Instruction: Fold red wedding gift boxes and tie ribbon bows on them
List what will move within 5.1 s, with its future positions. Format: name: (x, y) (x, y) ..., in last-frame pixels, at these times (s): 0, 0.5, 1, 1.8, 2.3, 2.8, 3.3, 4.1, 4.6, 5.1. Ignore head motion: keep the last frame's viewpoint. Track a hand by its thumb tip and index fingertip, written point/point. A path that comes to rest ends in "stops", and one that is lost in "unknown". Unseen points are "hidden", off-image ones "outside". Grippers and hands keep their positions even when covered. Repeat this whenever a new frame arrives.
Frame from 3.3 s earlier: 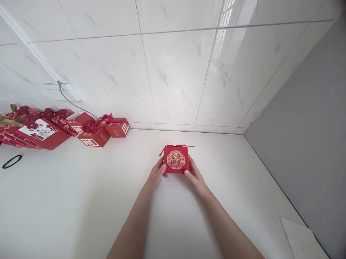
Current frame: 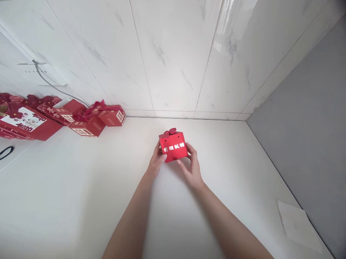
left hand: (166, 153)/(166, 140) (161, 152)/(166, 142) (164, 153)/(165, 141) (163, 153)/(167, 143) (163, 153)/(167, 143) (163, 152)/(166, 142) (163, 152)/(167, 142) (161, 151)/(167, 143) (161, 151)/(167, 143) (159, 148)/(161, 141)
right hand: (178, 161)/(185, 143) (185, 156)/(180, 143) (186, 156)/(182, 144) (186, 156)/(183, 144) (186, 156)/(182, 144) (186, 155)/(182, 143) (186, 155)/(182, 144) (183, 157)/(181, 143) (183, 157)/(181, 143) (180, 160)/(185, 143)

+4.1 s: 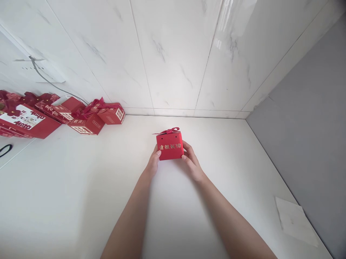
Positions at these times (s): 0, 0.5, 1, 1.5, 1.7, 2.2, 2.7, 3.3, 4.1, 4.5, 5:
left hand: (161, 149)/(166, 141) (161, 149)/(166, 140) (158, 146)/(160, 139) (160, 148)/(163, 141) (161, 148)/(165, 142) (159, 147)/(167, 144) (161, 151)/(174, 152) (168, 151)/(167, 145) (167, 149)/(169, 148) stops

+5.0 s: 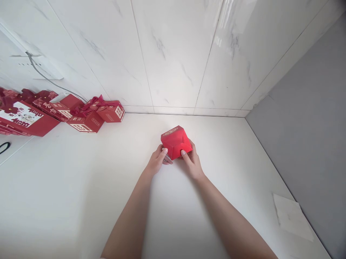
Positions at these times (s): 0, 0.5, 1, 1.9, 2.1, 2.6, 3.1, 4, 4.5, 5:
small red gift box with round gold emblem and ribbon bow: (176, 142) (176, 142) (172, 139) (176, 151) (183, 169) stops
left hand: (168, 147)/(170, 148) (167, 147)/(170, 147) (153, 142)/(168, 141) (163, 150)/(161, 136) (153, 141)/(151, 134) unknown
right hand: (183, 150)/(185, 139) (182, 151)/(185, 139) (179, 155)/(183, 139) (193, 146)/(192, 146) (197, 148)/(198, 147) outside outside outside (230, 235)/outside (242, 234)/outside

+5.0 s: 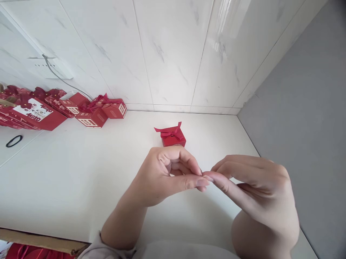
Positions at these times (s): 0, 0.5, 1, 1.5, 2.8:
left hand: (206, 193)/(199, 178) (213, 196)/(200, 183) (213, 196)/(203, 186) (166, 127)/(163, 124) (149, 137)/(150, 130)
right hand: (207, 174)/(216, 192) (206, 183)/(222, 208) (207, 181)/(217, 219) (200, 139)/(195, 132) (195, 135)/(182, 137)

